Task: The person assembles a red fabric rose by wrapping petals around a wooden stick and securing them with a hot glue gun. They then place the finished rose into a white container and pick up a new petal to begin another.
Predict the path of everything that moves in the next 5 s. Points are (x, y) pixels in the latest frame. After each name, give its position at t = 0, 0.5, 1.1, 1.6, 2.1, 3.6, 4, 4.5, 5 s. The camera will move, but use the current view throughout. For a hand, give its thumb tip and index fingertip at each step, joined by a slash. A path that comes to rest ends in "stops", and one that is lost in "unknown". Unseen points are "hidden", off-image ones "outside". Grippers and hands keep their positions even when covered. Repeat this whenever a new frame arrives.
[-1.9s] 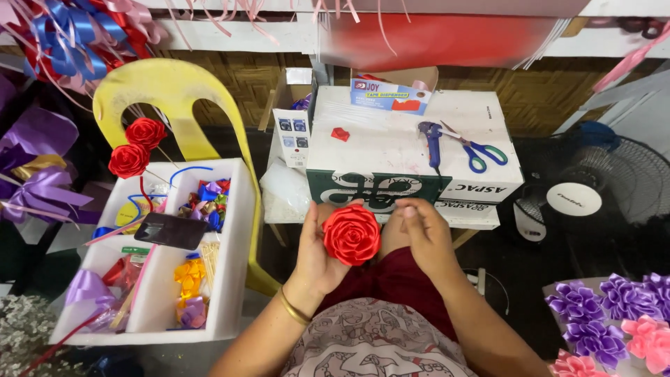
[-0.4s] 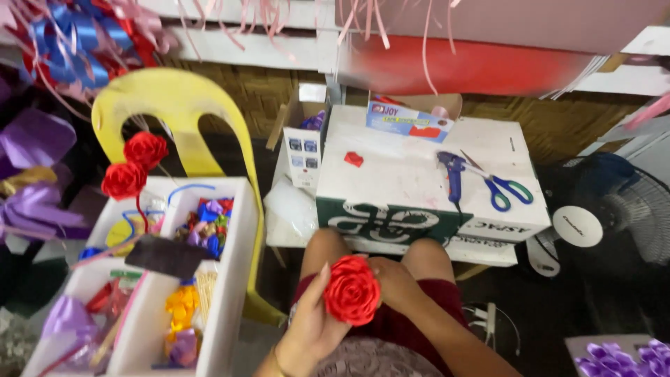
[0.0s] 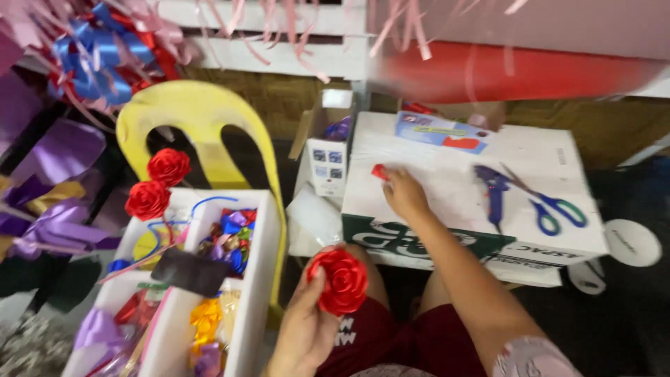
red fabric rose on a wooden stick: (337, 281) (340, 287) (403, 352) (406, 356) (395, 354) (398, 345) (399, 346) (387, 341) (390, 344)
single red fabric petal: (379, 172) (397, 183) (474, 329) (480, 329) (464, 320) (449, 302) (450, 302) (437, 295) (444, 305)
blue hot glue gun: (493, 190) (493, 190) (493, 190) (493, 190) (494, 182) (494, 321) (500, 316) (522, 193) (507, 187)
left hand: (320, 270)/(333, 250) (342, 286)/(343, 256) (410, 356)/(418, 304) (414, 360)/(420, 304) (401, 358)/(407, 301) (401, 346)/(399, 289) (405, 347)/(399, 289) (392, 341)/(389, 286) (395, 347)/(396, 294)
right hand: (386, 184)/(382, 169) (398, 187)/(393, 182) (452, 300)/(472, 248) (514, 234)/(508, 228) (487, 192)/(487, 190) (482, 332)/(481, 320) (487, 327)/(481, 303) (514, 206)/(514, 206) (506, 198)/(522, 197)

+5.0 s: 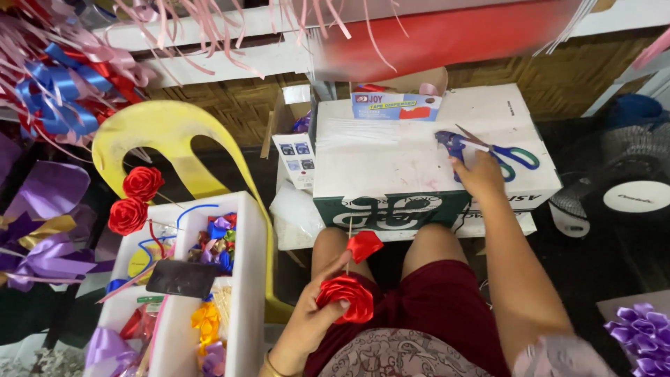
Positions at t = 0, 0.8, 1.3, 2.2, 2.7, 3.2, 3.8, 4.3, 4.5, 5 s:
red fabric rose on a wooden stick: (345, 298) (369, 341) outside outside (375, 343) (378, 329) stops
single red fabric petal: (364, 245) (422, 285) (422, 365) outside (408, 318) hidden hidden hidden hidden hidden
blue hot glue gun: (453, 147) (449, 183) stops
left hand: (349, 300)/(348, 255) (366, 337)/(381, 328) (385, 374)/(379, 353) (397, 367)/(388, 339) (391, 335)/(384, 322) (386, 322)/(378, 305) (391, 330)/(374, 290) (371, 325)/(376, 309) stops
right hand: (452, 156)/(470, 154) (430, 289)/(439, 294) (439, 376)/outside outside (408, 324)/(397, 314) (406, 327)/(400, 329) (396, 333)/(398, 317) (396, 319)/(395, 325) (396, 317)/(397, 330) (394, 318)/(397, 331)

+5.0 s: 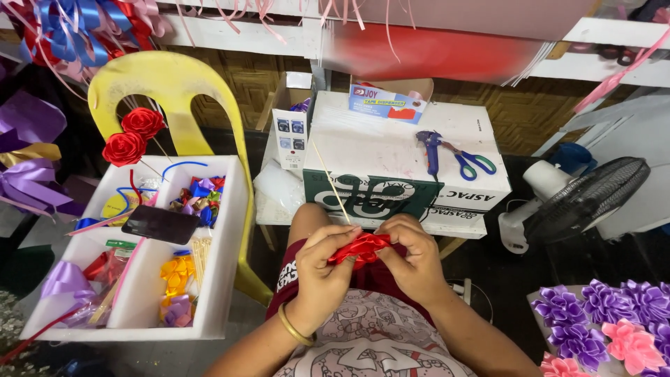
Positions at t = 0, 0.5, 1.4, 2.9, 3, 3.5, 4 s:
left hand: (354, 246)/(361, 232) (332, 212)/(362, 204) (308, 204)/(367, 208) (319, 203)/(371, 215) (314, 206)/(367, 206) (317, 210)/(369, 209) (311, 213)/(370, 209)
right hand: (373, 242)/(374, 252) (367, 238)/(385, 242) (374, 246)/(380, 204) (347, 244)/(346, 211) (349, 241)/(349, 208) (350, 244)/(349, 215) (352, 243)/(349, 217)

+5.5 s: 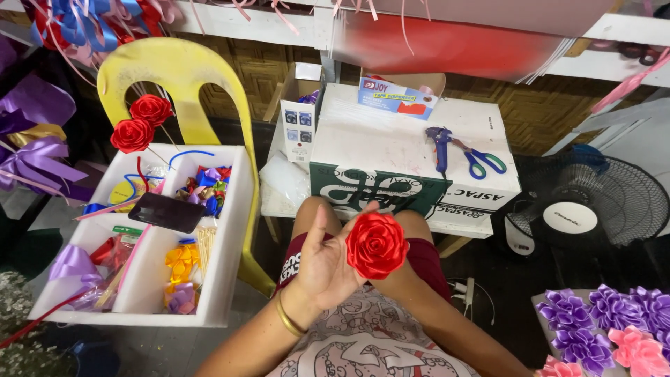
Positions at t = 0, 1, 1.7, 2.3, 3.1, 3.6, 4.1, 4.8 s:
red fabric rose on a wooden stick: (376, 245) (369, 269) (386, 256) (370, 258) (362, 253) (112, 173) (117, 156) (126, 163)
left hand: (322, 210)/(377, 205) (386, 297)/(385, 235) (345, 240)/(345, 208) (323, 215)/(387, 226) (352, 260)/(348, 272) (174, 184)/(153, 179) (138, 167)/(139, 176) (144, 171)/(142, 178)
right hand: (355, 246)/(353, 226) (369, 266)/(366, 252) (377, 257)/(373, 248) (356, 252)/(353, 246) (344, 262)/(341, 260) (390, 245)/(394, 246) (399, 247)/(402, 244) (399, 247)/(402, 248)

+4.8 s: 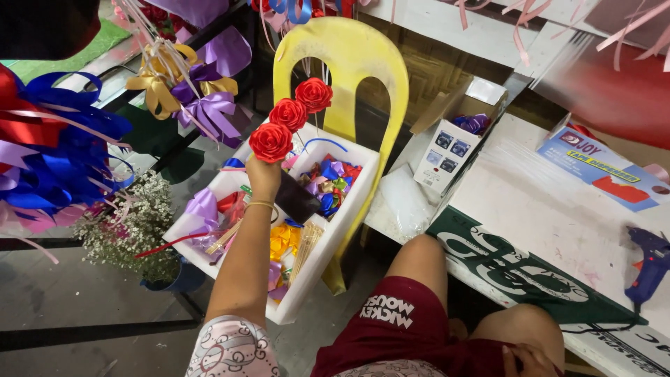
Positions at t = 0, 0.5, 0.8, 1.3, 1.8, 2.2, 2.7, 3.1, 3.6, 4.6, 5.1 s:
black smartphone: (297, 199) (297, 199) (297, 199) (297, 199) (297, 199) (297, 199) (297, 199) (281, 198) (256, 209) (241, 242) (266, 249)
left hand: (281, 153)/(277, 160) (279, 157)/(276, 160) (287, 156)/(279, 162) (278, 208)/(285, 218) (256, 218)/(268, 239) (157, 263)/(159, 265) (129, 332)/(79, 342) (274, 206)/(275, 218) (250, 219)/(252, 215) (232, 250)/(233, 245) (252, 248)/(255, 243)

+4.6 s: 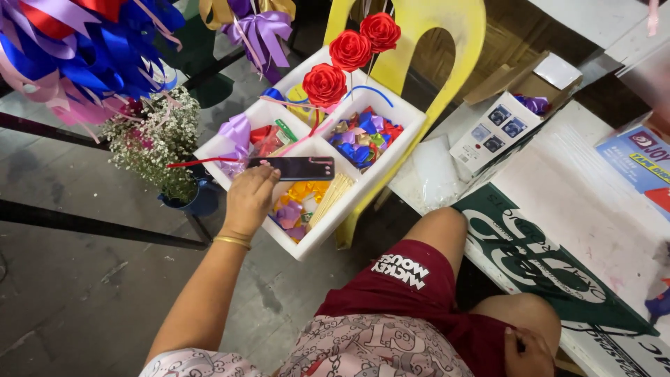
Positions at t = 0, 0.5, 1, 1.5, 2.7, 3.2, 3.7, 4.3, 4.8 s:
black smartphone: (292, 169) (303, 186) (317, 187) (317, 187) (317, 187) (317, 187) (317, 187) hidden hidden
pair of red fabric petals: hidden hidden hidden hidden hidden hidden (495, 164) (553, 185) (553, 185)
left hand: (273, 178)/(276, 173) (284, 183)/(287, 179) (316, 160)/(317, 152) (370, 165)/(360, 137) (356, 159)/(356, 137) (369, 139)/(360, 141) (488, 160)/(494, 150) (440, 121)/(446, 116) (362, 133)/(363, 132)
right hand: (510, 329)/(514, 328) (507, 332)/(509, 330) (519, 301)/(544, 294) (522, 288)/(547, 291) (523, 289)/(548, 291) (523, 286)/(545, 288) (517, 286)/(542, 289) stops

